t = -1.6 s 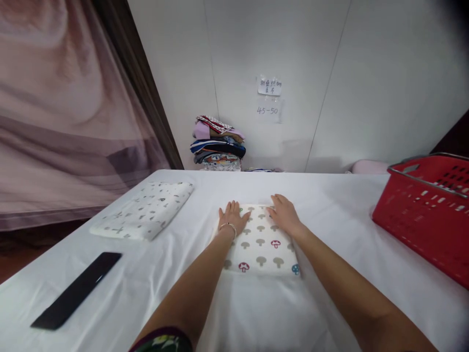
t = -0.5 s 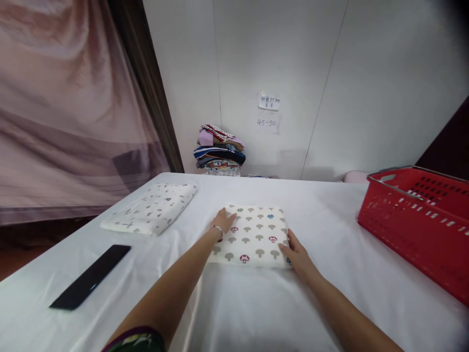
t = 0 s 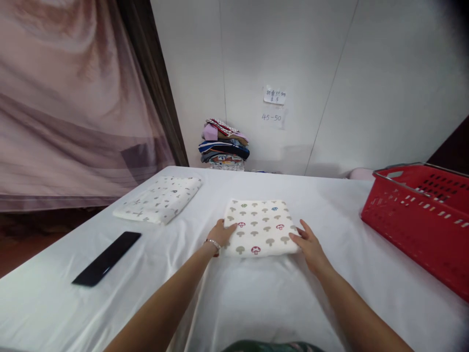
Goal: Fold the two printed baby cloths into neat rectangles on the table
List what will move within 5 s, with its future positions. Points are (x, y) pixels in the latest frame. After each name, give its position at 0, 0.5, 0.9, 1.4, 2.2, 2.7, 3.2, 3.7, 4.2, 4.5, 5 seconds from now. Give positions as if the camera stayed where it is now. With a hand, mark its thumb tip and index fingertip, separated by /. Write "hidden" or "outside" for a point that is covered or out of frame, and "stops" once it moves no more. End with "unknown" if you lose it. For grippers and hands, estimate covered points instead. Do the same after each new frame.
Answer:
white mushroom-print baby cloth: (259, 227) (262, 230) (261, 233) (261, 234) (263, 244) (258, 251) (261, 250) (263, 246) (265, 232) (264, 233) (261, 234)
left hand: (236, 224)/(224, 222) (235, 238)/(221, 227) (235, 247)/(219, 236) (233, 244)/(224, 241) (229, 228)/(220, 230) (228, 226)/(215, 224) (226, 222)/(217, 220) (227, 218)/(217, 215) (232, 220)/(222, 217) (230, 219)/(224, 218) (222, 221)/(224, 222)
right hand: (291, 233)/(300, 221) (295, 240)/(303, 229) (295, 247)/(302, 229) (277, 265)/(269, 242) (266, 277)/(246, 258) (272, 261)/(266, 238) (291, 231)/(293, 222) (282, 217)/(283, 211) (267, 230)/(265, 220) (259, 236)/(257, 226) (238, 244)/(235, 233)

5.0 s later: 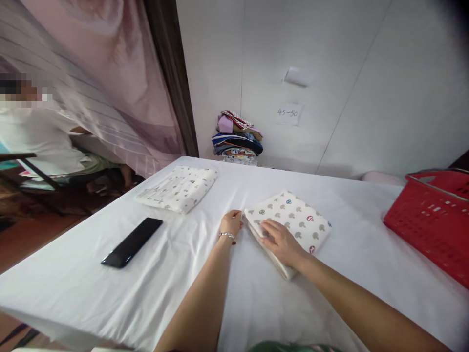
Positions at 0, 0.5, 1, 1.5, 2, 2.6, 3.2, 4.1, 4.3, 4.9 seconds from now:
left hand: (241, 213)/(242, 214) (248, 218)/(247, 221) (251, 221)/(250, 223) (245, 214)/(247, 219) (248, 214)/(247, 220) (247, 215)/(245, 214) (246, 215)/(245, 215) (246, 215)/(244, 215) (246, 215)/(245, 216) (245, 215)/(248, 211)
right hand: (263, 237)/(259, 226) (260, 220)/(258, 223) (261, 219)/(258, 219) (256, 222)/(252, 221) (271, 205)/(264, 203) (268, 206)/(266, 207) (268, 204)/(264, 206) (268, 204)/(263, 206) (268, 204)/(263, 206) (276, 200)/(271, 195)

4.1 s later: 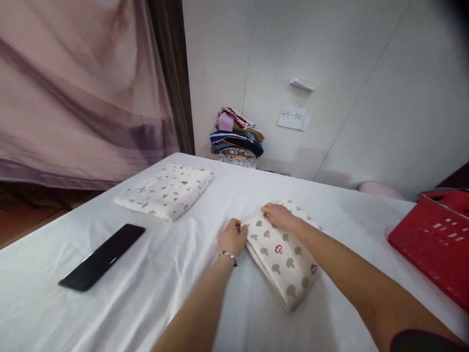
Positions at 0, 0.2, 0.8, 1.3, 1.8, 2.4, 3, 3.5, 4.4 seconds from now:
white mushroom-print baby cloth: (286, 248) (284, 248) (284, 247) (285, 247) (284, 247) (285, 247) (301, 238) stops
left hand: (243, 226)/(241, 226) (243, 226)/(241, 227) (241, 226)/(245, 222) (241, 226)/(245, 222) (241, 225)/(244, 222) (245, 225)/(243, 225) (270, 247)/(264, 242) (275, 254)/(269, 249) (272, 215)/(267, 221)
right hand: (268, 214)/(261, 215) (267, 214)/(262, 215) (276, 210)/(270, 204) (279, 207)/(275, 201) (287, 205)/(288, 198) (307, 227)/(311, 227) (283, 224)/(282, 214) (280, 226)/(279, 214) (311, 255)/(307, 241)

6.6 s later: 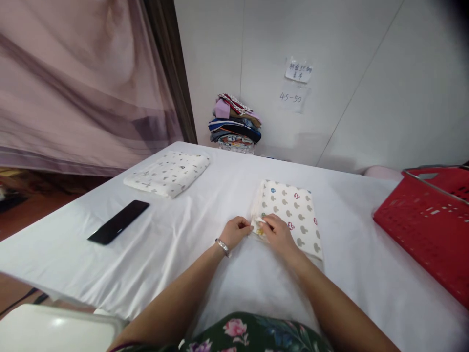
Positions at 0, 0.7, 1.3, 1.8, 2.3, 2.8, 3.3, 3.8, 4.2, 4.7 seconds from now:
left hand: (251, 228)/(248, 229) (253, 224)/(249, 229) (260, 227)/(252, 232) (256, 227)/(251, 232) (254, 229)/(250, 232) (257, 229)/(252, 235) (253, 230)/(250, 233) (261, 230)/(252, 233) (254, 232)/(250, 234) (256, 227)/(251, 233)
right hand: (263, 222)/(261, 228) (258, 232)/(254, 226) (268, 221)/(264, 221) (266, 223)/(262, 222) (260, 236)/(254, 223) (268, 225)/(265, 217) (266, 230)/(260, 218) (264, 229)/(261, 220) (272, 221)/(269, 216) (259, 238)/(257, 230)

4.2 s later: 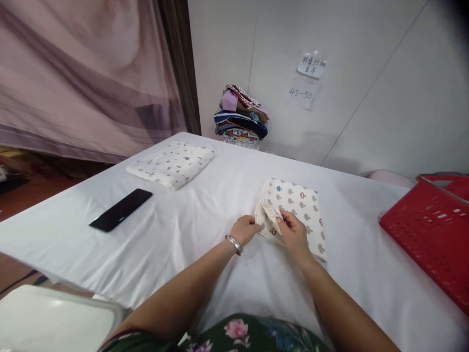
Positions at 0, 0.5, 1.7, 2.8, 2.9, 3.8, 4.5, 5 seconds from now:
left hand: (259, 228)/(255, 231) (261, 224)/(256, 229) (261, 216)/(256, 228) (257, 226)/(254, 230) stops
right hand: (279, 219)/(275, 214) (264, 235)/(263, 226) (271, 226)/(264, 223) (273, 195)/(265, 194) (273, 193)/(262, 192) (269, 191)/(265, 193) stops

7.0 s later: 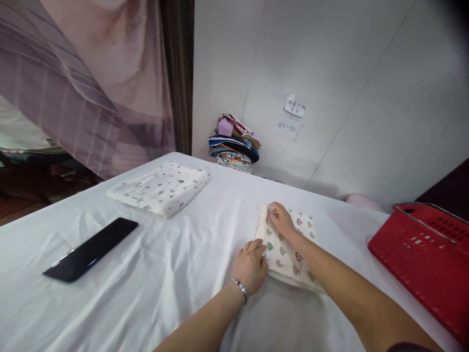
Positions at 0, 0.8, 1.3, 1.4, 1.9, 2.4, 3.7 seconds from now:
white mushroom-print baby cloth: (289, 245) (290, 241) (290, 241) (290, 241) (290, 241) (290, 241) (302, 260)
left hand: (260, 261)/(268, 251) (259, 260)/(266, 250) (259, 257)/(264, 254) (259, 257)/(264, 251) (258, 254)/(263, 247) (279, 245)/(275, 233) unknown
right hand: (273, 214)/(270, 203) (259, 221)/(260, 212) (262, 244)/(260, 234) (263, 248)/(258, 237) (262, 278)/(263, 253) (264, 291)/(262, 265) (332, 258)/(328, 245)

